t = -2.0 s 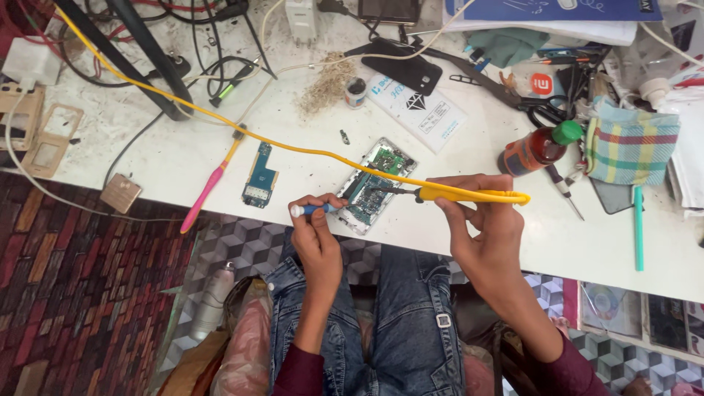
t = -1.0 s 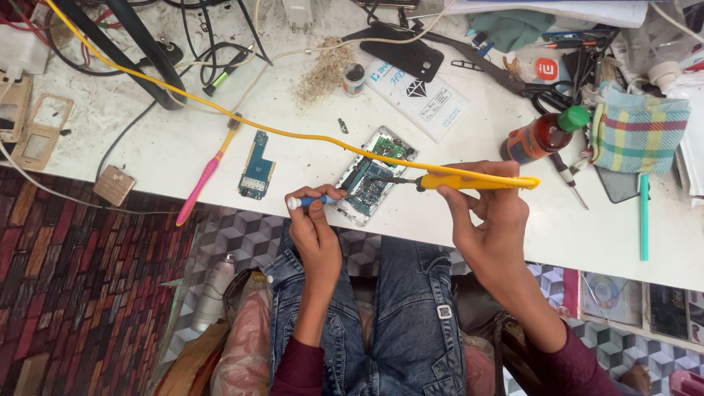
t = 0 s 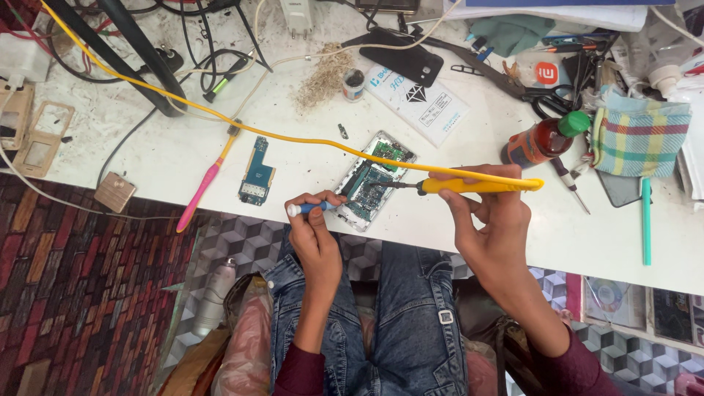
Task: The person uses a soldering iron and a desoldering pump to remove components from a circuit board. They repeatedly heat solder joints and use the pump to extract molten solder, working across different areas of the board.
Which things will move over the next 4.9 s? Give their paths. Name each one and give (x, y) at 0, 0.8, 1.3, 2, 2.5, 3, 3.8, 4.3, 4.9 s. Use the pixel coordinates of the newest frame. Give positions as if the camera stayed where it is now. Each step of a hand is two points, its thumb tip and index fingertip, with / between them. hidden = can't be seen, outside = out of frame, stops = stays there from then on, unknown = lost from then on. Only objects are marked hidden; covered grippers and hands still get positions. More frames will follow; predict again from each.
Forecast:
blue screwdriver-like tool with white cap: (312, 207) (312, 208) (311, 208) (310, 209) (311, 209) (310, 209) (335, 190) (347, 168) (344, 162)
left hand: (316, 203)/(321, 201) (316, 204)/(321, 202) (315, 204)/(320, 202) (315, 205)/(320, 202) (315, 204)/(320, 202) (315, 205)/(320, 203) (334, 193)/(342, 186) (343, 179)/(348, 148) (349, 171)/(328, 137)

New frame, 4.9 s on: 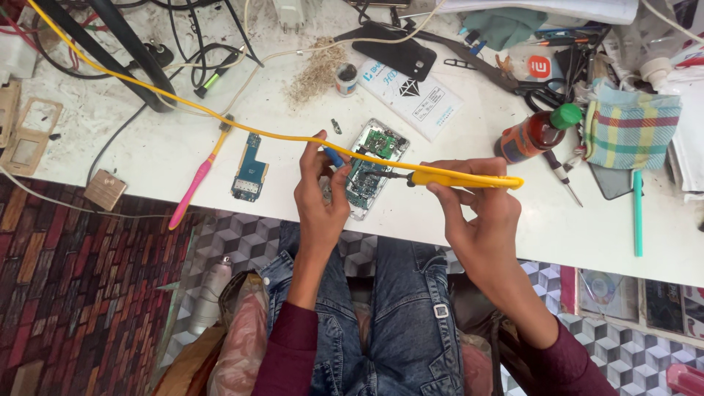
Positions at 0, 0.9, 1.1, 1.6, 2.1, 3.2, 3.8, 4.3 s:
yellow soldering iron: (440, 178) (393, 88) (391, 89) (384, 88) (384, 85) (463, 125) (470, 159) (463, 160)
blue screwdriver-like tool with white cap: (336, 158) (340, 158) (338, 157) (338, 157) (336, 158) (338, 160) (344, 166) (349, 174)
left hand: (340, 167)/(319, 133) (347, 172)/(327, 133) (343, 168)/(325, 132) (346, 169)/(323, 132) (344, 172)/(323, 135) (345, 172)/(327, 137) (344, 177)/(338, 142) (345, 182)/(346, 155)
right hand: (434, 183)/(458, 169) (392, 91)/(398, 76) (391, 92)/(396, 79) (386, 94)/(391, 80) (388, 88)/(389, 77) (457, 117)/(476, 104) (478, 152)/(492, 141) (467, 155)/(479, 149)

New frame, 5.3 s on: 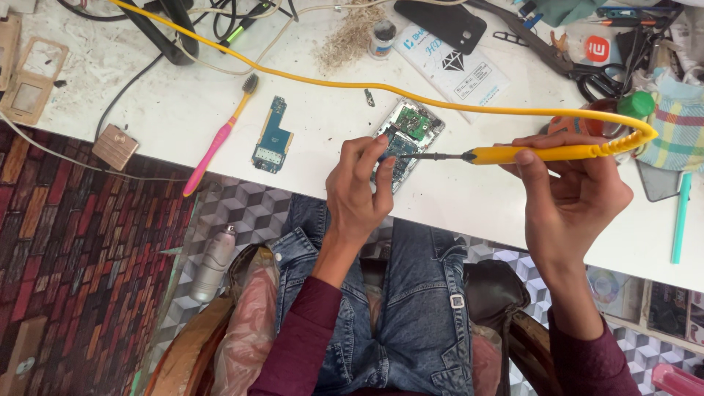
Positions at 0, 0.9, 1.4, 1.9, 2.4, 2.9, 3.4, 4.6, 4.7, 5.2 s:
left hand: (391, 156)/(380, 136) (393, 156)/(377, 131) (398, 160)/(387, 135) (395, 163)/(378, 140) (388, 168)/(384, 135) (384, 175)/(385, 136) (379, 175)/(376, 136) stops
right hand: (526, 147)/(541, 134) (520, 154)/(539, 136) (516, 162)/(539, 152) (510, 166)/(534, 153) (507, 167)/(533, 148) (507, 164)/(531, 135) (504, 163)/(533, 143) stops

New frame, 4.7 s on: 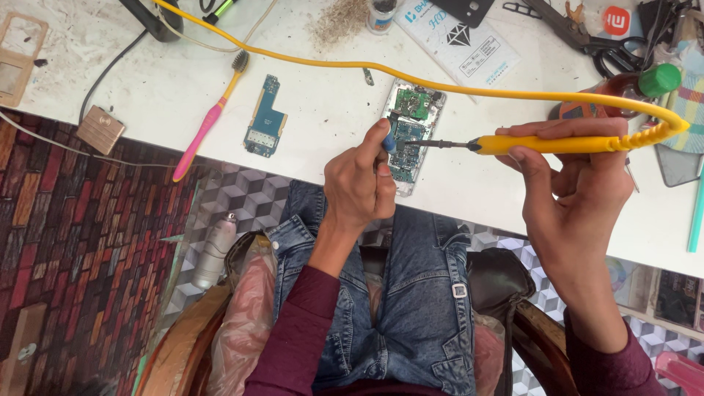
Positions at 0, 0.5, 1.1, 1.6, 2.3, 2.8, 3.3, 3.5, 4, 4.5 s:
yellow soldering iron: (530, 144) (532, 144) (533, 145) (542, 145) (538, 146) (544, 137) outside outside outside outside
blue screwdriver-like tool with white cap: (388, 142) (387, 142) (369, 145) (384, 146) (386, 145) (386, 135) (385, 131) (391, 111) (390, 122) (382, 136)
opened phone with exposed circuit board: (408, 135) (409, 136) (407, 137) (414, 136) (411, 133) (401, 130) (404, 128) (407, 126) (403, 122) (400, 123)
left hand: (380, 162)/(377, 120) (379, 163)/(374, 119) (364, 165)/(344, 123) (376, 167)/(362, 125) (386, 157)/(371, 127) (380, 147)/(385, 110) (376, 144)/(383, 104) (380, 130)/(397, 79) (379, 140)/(403, 95) (385, 141)/(384, 111)
right hand: (519, 145)/(550, 127) (519, 145)/(552, 129) (520, 145)/(554, 128) (529, 144)/(562, 128) (518, 151)/(549, 134) (524, 136)/(560, 115) outside outside outside outside

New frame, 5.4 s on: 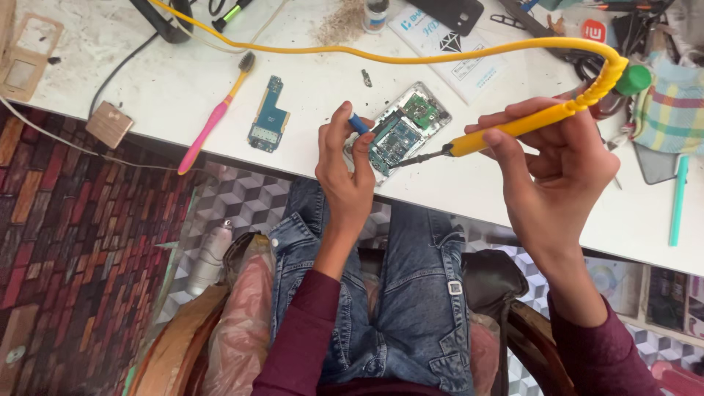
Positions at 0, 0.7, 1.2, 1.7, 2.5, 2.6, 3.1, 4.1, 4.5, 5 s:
yellow soldering iron: (500, 132) (505, 141) (502, 144) outside outside outside (502, 73) (504, 130) (504, 135) (503, 142)
right hand: (493, 129)/(517, 104) (495, 148)/(516, 125) (491, 150)/(522, 118) outside outside outside (501, 58)/(523, 26) (499, 127)/(525, 100) (498, 135)/(525, 112) (498, 141)/(525, 123)

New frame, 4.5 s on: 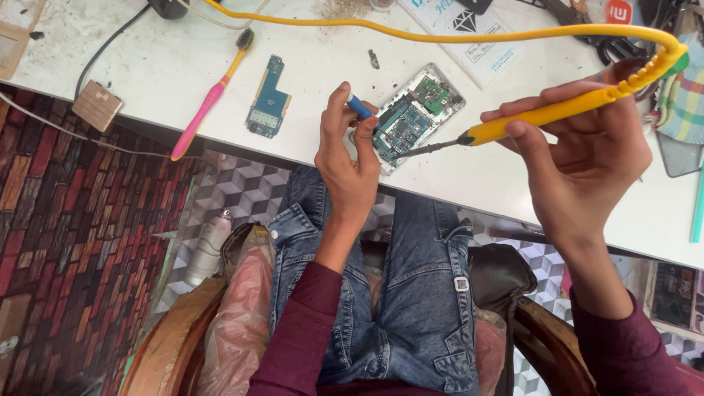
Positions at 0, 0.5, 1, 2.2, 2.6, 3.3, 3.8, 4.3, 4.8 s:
yellow soldering iron: (526, 119) (525, 127) (523, 131) (517, 133) (515, 132) (517, 131) (518, 130) (511, 139) (504, 152)
blue screwdriver-like tool with white cap: (360, 108) (358, 107) (341, 105) (334, 104) (331, 102) (353, 95) (365, 65) (368, 69) (369, 69)
left hand: (365, 119)/(343, 85) (366, 119)/(341, 85) (349, 115)/(317, 88) (346, 107)/(331, 93) (345, 102)/(331, 92) (359, 100)/(351, 91) (369, 75)/(372, 50) (370, 79)/(380, 60) (377, 73)/(383, 69)
right hand: (519, 120)/(552, 94) (519, 126)/(551, 106) (511, 130)/(546, 110) (501, 142)/(543, 106) (497, 141)/(535, 107) (498, 139)/(539, 110) (501, 141)/(539, 115) (485, 145)/(523, 118) (473, 152)/(499, 131)

